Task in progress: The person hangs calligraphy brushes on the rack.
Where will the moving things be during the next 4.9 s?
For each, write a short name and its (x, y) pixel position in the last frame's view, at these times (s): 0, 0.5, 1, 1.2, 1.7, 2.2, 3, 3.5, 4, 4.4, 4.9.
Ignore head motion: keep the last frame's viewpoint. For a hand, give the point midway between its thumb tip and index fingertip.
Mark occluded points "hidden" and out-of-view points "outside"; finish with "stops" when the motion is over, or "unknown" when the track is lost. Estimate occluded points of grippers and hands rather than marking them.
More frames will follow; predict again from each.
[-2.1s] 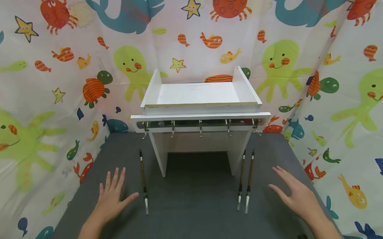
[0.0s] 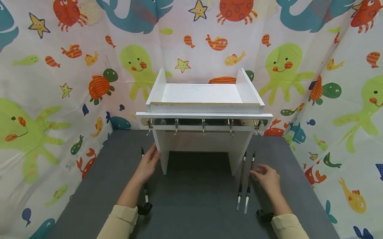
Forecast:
reddish-brown calligraphy brush: (250, 181) (250, 182) (251, 184) (248, 183) (242, 181) (242, 180) (248, 184) (249, 180) (257, 177) (261, 174) (250, 177)
right hand: (255, 167) (252, 170) (254, 172) (256, 172) (246, 170) (242, 172) (248, 171) (250, 165) (258, 163) (262, 163) (247, 167)

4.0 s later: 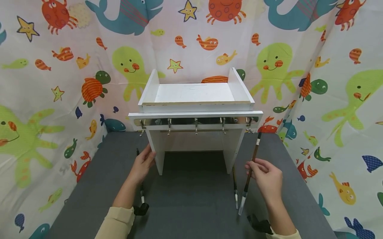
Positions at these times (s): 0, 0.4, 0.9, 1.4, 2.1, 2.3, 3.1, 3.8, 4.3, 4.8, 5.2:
reddish-brown calligraphy brush: (250, 173) (253, 168) (242, 172) (229, 177) (224, 178) (223, 174) (219, 156) stops
right hand: (251, 159) (254, 159) (240, 163) (227, 170) (222, 168) (221, 166) (226, 159) (240, 163) (239, 166) (237, 171) (237, 172)

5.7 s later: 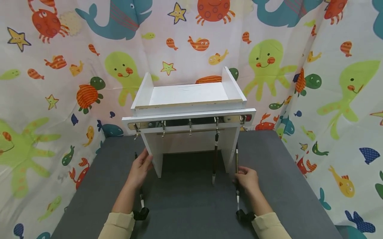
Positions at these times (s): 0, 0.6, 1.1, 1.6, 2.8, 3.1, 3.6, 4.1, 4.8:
slim dark calligraphy brush: (237, 175) (243, 169) (246, 163) (251, 160) (201, 175) (199, 178) (200, 178) (198, 174) (194, 161)
right hand: (237, 171) (243, 163) (244, 158) (248, 160) (201, 179) (199, 179) (199, 179) (196, 174) (195, 163)

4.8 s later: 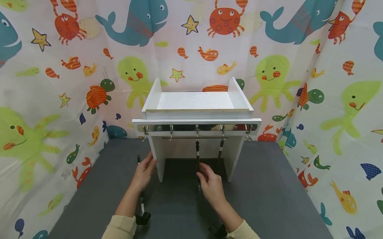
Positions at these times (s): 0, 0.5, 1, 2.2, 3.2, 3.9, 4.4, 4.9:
golden-brown calligraphy brush: (141, 188) (141, 188) (141, 188) (141, 188) (141, 188) (140, 185) (138, 185) (136, 177)
left hand: (157, 153) (157, 153) (158, 153) (155, 154) (142, 171) (142, 177) (141, 177) (139, 168)
right hand: (199, 168) (208, 170) (244, 154) (238, 151) stops

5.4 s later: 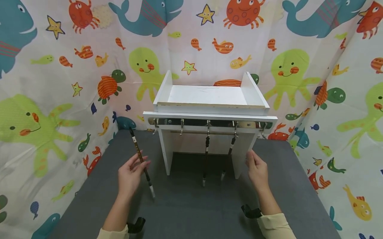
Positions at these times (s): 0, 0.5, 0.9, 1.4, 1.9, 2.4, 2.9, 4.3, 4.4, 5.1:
golden-brown calligraphy brush: (142, 163) (153, 161) (170, 163) (177, 168) (177, 166) (173, 165) (171, 164) (170, 162) (170, 162) (173, 164)
left hand: (147, 155) (159, 158) (175, 162) (182, 166) (182, 164) (178, 164) (174, 163) (174, 161) (174, 161) (177, 163)

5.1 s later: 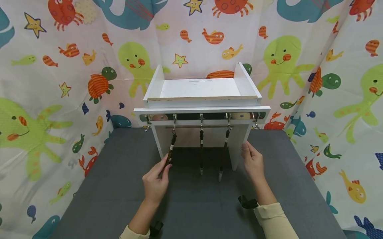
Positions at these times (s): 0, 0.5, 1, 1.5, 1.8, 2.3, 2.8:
golden-brown calligraphy brush: (167, 161) (168, 158) (168, 158) (168, 157) (169, 160) (174, 164) (174, 166)

